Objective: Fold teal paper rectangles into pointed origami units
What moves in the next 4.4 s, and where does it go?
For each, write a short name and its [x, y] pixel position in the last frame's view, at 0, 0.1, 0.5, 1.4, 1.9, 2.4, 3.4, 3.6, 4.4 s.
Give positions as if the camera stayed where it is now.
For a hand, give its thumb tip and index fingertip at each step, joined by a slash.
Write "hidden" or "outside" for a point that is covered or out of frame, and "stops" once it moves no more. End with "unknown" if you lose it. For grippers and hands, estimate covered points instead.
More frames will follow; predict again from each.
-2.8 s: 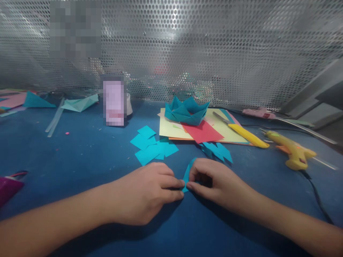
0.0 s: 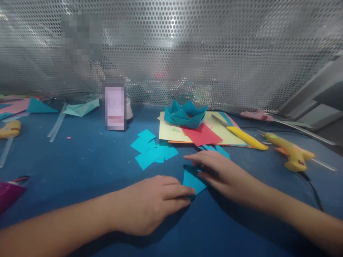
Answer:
left hand: [170, 209]/[192, 206] [172, 210]/[194, 208] [184, 232]/[193, 207] [188, 231]/[198, 202] [193, 248]/[200, 201] outside/[202, 200] [196, 251]/[202, 195] stops
right hand: [201, 171]/[186, 160] [202, 172]/[186, 159] [203, 175]/[193, 149] [194, 168]/[194, 153] [193, 171]/[185, 161] [191, 167]/[189, 167] [192, 171]/[186, 172] [195, 173]/[186, 171] [196, 177]/[185, 174]

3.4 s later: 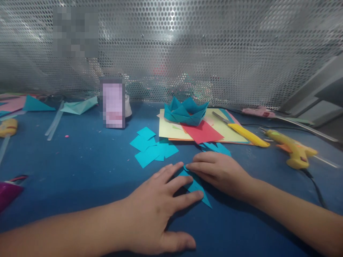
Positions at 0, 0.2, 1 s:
right hand: [194, 169]/[188, 171] [197, 172]/[188, 170] [198, 176]/[187, 173]

